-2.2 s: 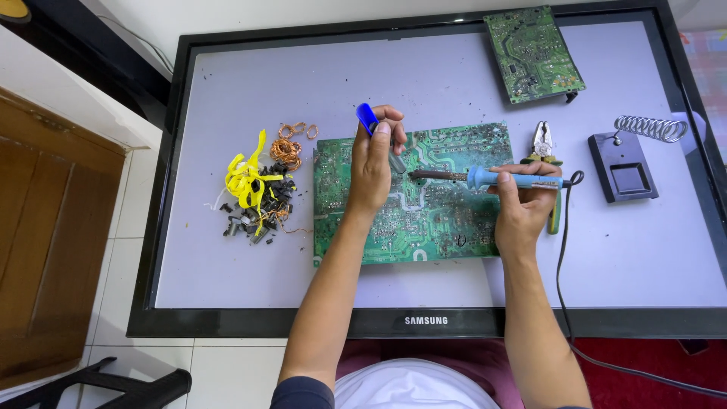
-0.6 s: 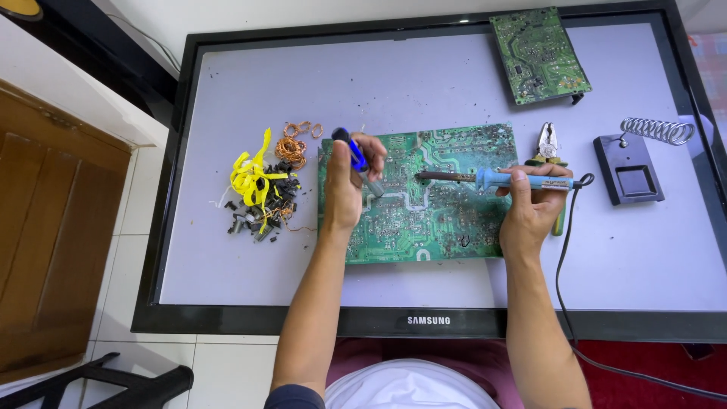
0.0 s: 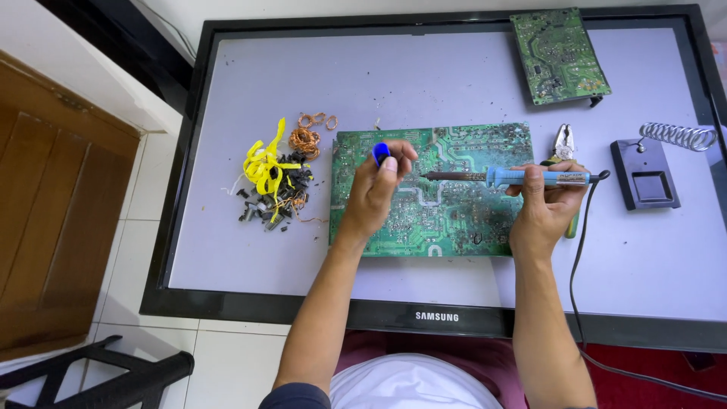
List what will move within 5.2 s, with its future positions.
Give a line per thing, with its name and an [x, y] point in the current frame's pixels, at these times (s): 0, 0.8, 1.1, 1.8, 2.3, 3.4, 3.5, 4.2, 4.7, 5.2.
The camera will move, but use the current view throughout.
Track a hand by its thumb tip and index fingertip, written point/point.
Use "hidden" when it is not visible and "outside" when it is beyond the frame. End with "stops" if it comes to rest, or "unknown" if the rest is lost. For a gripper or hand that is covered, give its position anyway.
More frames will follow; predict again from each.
light blue soldering iron: [503, 177] [470, 161] [473, 156] [466, 160] [472, 163] [477, 165] [477, 166] [468, 168] [477, 163] [480, 162]
blue and silver desoldering pump: [385, 162] [322, 176] [319, 181] [322, 185] [320, 190] [306, 196] stops
left hand: [395, 161]/[418, 159] [312, 163]/[316, 148] [306, 169]/[314, 153] [311, 175]/[322, 159] [310, 180]/[322, 165] [281, 191]/[293, 181] stops
right hand: [536, 167]/[556, 170] [489, 143]/[511, 143] [496, 137]/[513, 138] [490, 142]/[506, 143] [501, 146]/[517, 148] [507, 148]/[520, 149] [506, 148]/[518, 149] [497, 149]/[510, 150] [506, 147]/[518, 148] [511, 145]/[523, 147]

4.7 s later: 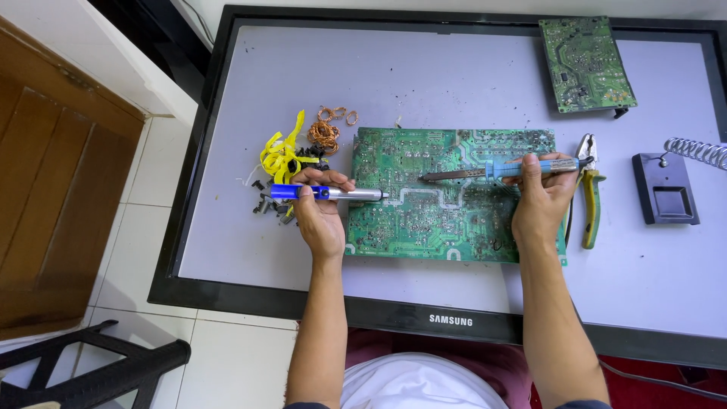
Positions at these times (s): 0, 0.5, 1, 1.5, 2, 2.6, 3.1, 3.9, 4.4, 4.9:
light blue soldering iron: [501, 169] [504, 169] [505, 168] [502, 169] [500, 169] [499, 174] [501, 172] [497, 171] [450, 156] [504, 169]
right hand: [533, 155]/[545, 157] [538, 154]/[549, 156] [539, 155]/[551, 157] [535, 154]/[546, 157] [533, 154]/[545, 157] [531, 154]/[542, 157] [531, 159]/[548, 161] [527, 151]/[547, 158] [439, 151]/[459, 143] [530, 157]/[546, 159]

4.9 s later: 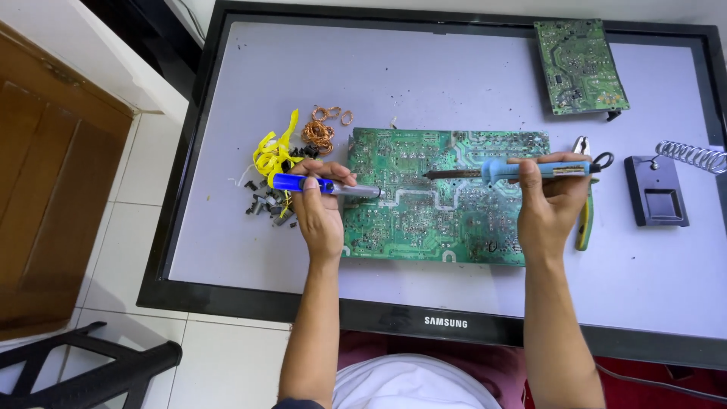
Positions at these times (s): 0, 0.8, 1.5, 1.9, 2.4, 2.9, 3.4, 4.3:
light blue soldering iron: [500, 170] [495, 174] [474, 186] [474, 186] [468, 185] [464, 188] [441, 188] [464, 193]
blue and silver desoldering pump: [332, 186] [335, 194] [329, 202] [331, 204] [332, 203] [331, 203] [331, 201] [346, 186]
left hand: [309, 181]/[319, 168] [313, 190]/[324, 179] [306, 198]/[314, 185] [311, 200]/[320, 187] [310, 200]/[319, 187] [310, 200]/[318, 187] [308, 196]/[316, 183] [359, 174]/[341, 158]
right hand: [526, 159]/[542, 161] [529, 162]/[539, 165] [504, 172]/[511, 174] [504, 173]/[511, 173] [497, 174]/[505, 174] [483, 177]/[499, 177] [443, 183]/[460, 175] [483, 182]/[498, 184]

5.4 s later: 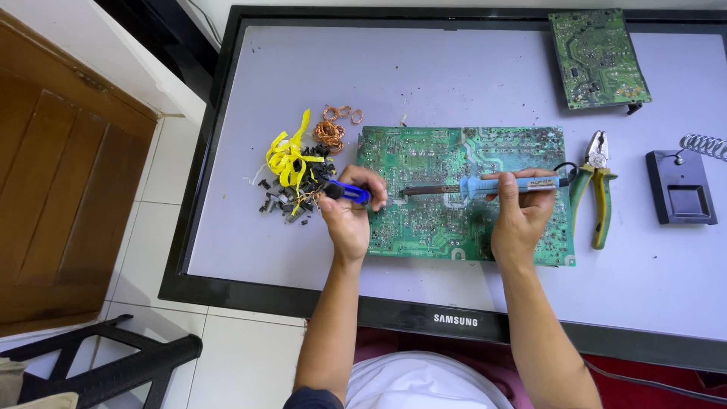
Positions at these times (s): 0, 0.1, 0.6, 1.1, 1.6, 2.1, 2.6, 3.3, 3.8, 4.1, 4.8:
blue and silver desoldering pump: [361, 195] [364, 193] [368, 186] [357, 185] [352, 187] [347, 184] [355, 182] [369, 177] [356, 187] [358, 198] [365, 189]
left hand: [316, 200]/[379, 190] [331, 185]/[383, 195] [371, 184]/[397, 183] [354, 179]/[373, 174] [349, 179]/[366, 176] [339, 176]/[355, 170] [351, 174]/[366, 167] [398, 176]/[381, 154] [369, 175]/[366, 161] [312, 193]/[379, 200] [372, 188]/[394, 186]
right hand: [509, 173]/[518, 177] [506, 174]/[515, 178] [494, 177]/[504, 179] [496, 174]/[508, 178] [493, 172]/[508, 177] [494, 178]/[514, 187] [500, 174]/[515, 181] [518, 175]/[531, 184] [511, 172]/[519, 178] [506, 172]/[514, 175] [494, 176]/[515, 183]

